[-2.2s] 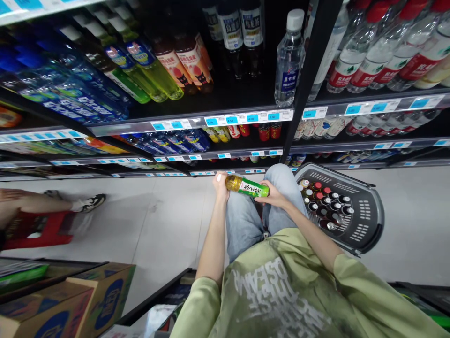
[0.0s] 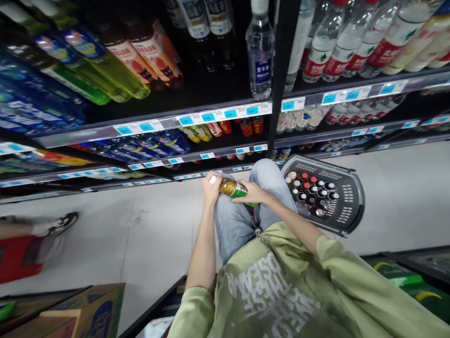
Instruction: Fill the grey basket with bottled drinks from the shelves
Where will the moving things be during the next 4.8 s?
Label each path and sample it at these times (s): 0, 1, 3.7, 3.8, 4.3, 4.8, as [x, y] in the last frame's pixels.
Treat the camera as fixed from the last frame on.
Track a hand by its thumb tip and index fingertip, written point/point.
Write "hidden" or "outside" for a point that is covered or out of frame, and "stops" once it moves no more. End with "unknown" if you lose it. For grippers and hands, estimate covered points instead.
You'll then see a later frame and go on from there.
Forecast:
green-label tea bottle: [236, 189] [310, 181] hidden hidden hidden hidden
left hand: [224, 174]/[220, 181] [202, 179]/[202, 185] [205, 182]/[204, 183] [203, 183]/[205, 183] [200, 185]/[203, 184] [197, 185]/[201, 188]
right hand: [234, 203]/[234, 186] [304, 183]/[312, 175] [280, 180]/[280, 182] [279, 174]/[278, 175] [203, 123]/[200, 115] [155, 82]/[168, 48]

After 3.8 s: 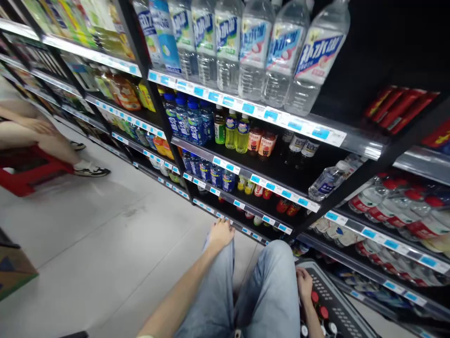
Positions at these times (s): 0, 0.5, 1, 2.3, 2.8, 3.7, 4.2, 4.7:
peach-label tea bottle with black cap: [267, 144] [267, 144] [267, 144] [272, 221] [256, 240] [241, 249] [242, 250] [244, 245]
left hand: [231, 227]/[230, 227] [228, 227]/[229, 227] [226, 226]/[225, 229] [226, 224]/[226, 229] [237, 227]/[235, 228] [241, 228]/[242, 225] [242, 229]/[242, 227] [241, 225]/[240, 228]
right hand: [298, 271]/[295, 272] [274, 190]/[274, 185] [257, 153]/[275, 145] [254, 236]/[262, 223] [243, 256]/[252, 245] [234, 269]/[242, 251] [236, 272]/[243, 249] [243, 263]/[253, 246]

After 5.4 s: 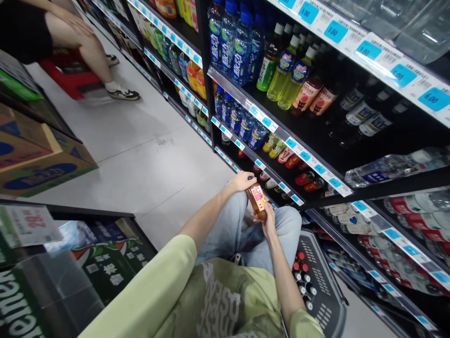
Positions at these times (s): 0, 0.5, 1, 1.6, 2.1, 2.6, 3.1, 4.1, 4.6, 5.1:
peach-label tea bottle with black cap: [257, 198] [258, 198] [257, 199] [257, 198] [256, 203] [256, 199] [255, 204] [258, 197] [316, 236] [314, 283]
left hand: [256, 178]/[254, 183] [257, 179]/[256, 184] [256, 179]/[254, 184] [256, 181]/[255, 184] [256, 181]/[254, 185] [258, 183]/[255, 186] [257, 183]/[255, 187] [263, 187]/[258, 189] [258, 180]/[255, 182] [249, 177]/[247, 179]
right hand: [263, 204]/[261, 201] [254, 210]/[265, 200] [262, 209]/[260, 201] [256, 208]/[264, 201] [266, 202]/[253, 210] [251, 210]/[260, 201] [261, 205]/[252, 207] [250, 196]/[258, 188] [331, 231]/[328, 228] [318, 277]/[320, 285]

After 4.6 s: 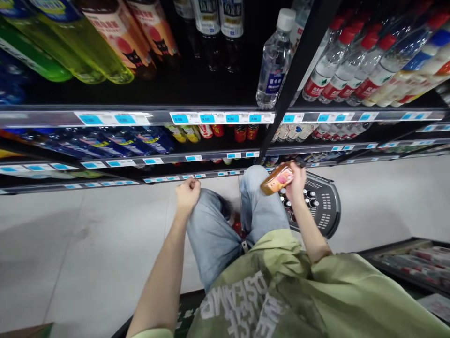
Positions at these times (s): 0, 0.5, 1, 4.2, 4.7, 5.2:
peach-label tea bottle with black cap: [279, 178] [305, 201] [292, 210] hidden hidden hidden
peach-label tea bottle with black cap: [120, 38] [120, 38] [120, 38] [192, 139] [229, 207] [228, 202]
left hand: [199, 183]/[199, 187] [188, 188]/[190, 190] [186, 189]/[187, 191] [174, 106]/[173, 115] [229, 188]/[227, 188] [222, 186]/[218, 179]
right hand: [285, 165]/[283, 163] [304, 196]/[310, 197] [288, 210]/[294, 208] [261, 206]/[267, 190] [228, 233]/[230, 217] [227, 224]/[230, 208]

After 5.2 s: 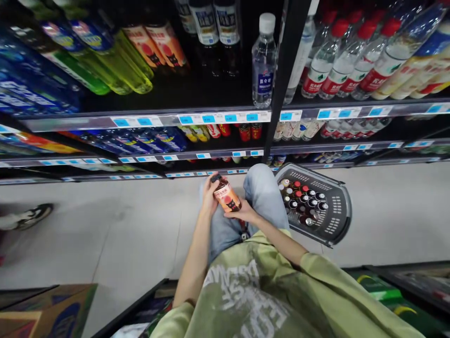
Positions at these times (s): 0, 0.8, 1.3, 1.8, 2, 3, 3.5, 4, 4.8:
peach-label tea bottle with black cap: [226, 195] [226, 194] [224, 198] [225, 200] [227, 201] [226, 205] [228, 204] [228, 209] [230, 212]
left hand: [219, 180]/[217, 173] [215, 179]/[216, 175] [213, 181]/[215, 177] [210, 182]/[212, 177] [211, 182]/[212, 178] [214, 184]/[213, 179] [220, 185]/[218, 180] [218, 185]/[216, 181] [223, 185]/[221, 182]
right hand: [223, 215]/[229, 202] [225, 214]/[229, 203] [223, 218]/[231, 199] [231, 200]/[226, 203] [232, 198]/[225, 205] [229, 205]/[225, 203] [225, 214]/[231, 197] [228, 207]/[225, 204] [226, 214]/[225, 211]

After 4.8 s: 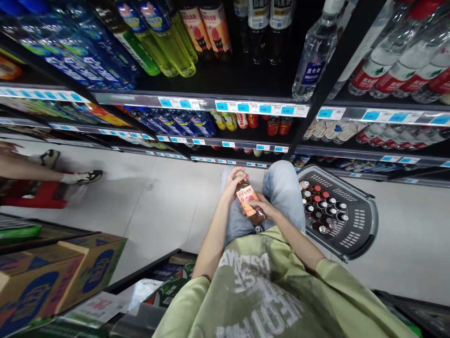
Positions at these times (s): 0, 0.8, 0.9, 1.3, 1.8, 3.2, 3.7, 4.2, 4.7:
peach-label tea bottle with black cap: [249, 201] [261, 194] [265, 198] [276, 207] [333, 209] [311, 218] hidden hidden hidden
left hand: [246, 174]/[244, 170] [267, 214]/[260, 192] [266, 215]/[262, 193] [266, 217]/[268, 196] [270, 208]/[272, 205] [268, 207]/[269, 209] stops
right hand: [246, 202]/[244, 199] [261, 191]/[262, 186] [264, 190]/[269, 185] [287, 200]/[294, 202] [345, 208]/[351, 214] [307, 213]/[311, 213] unknown

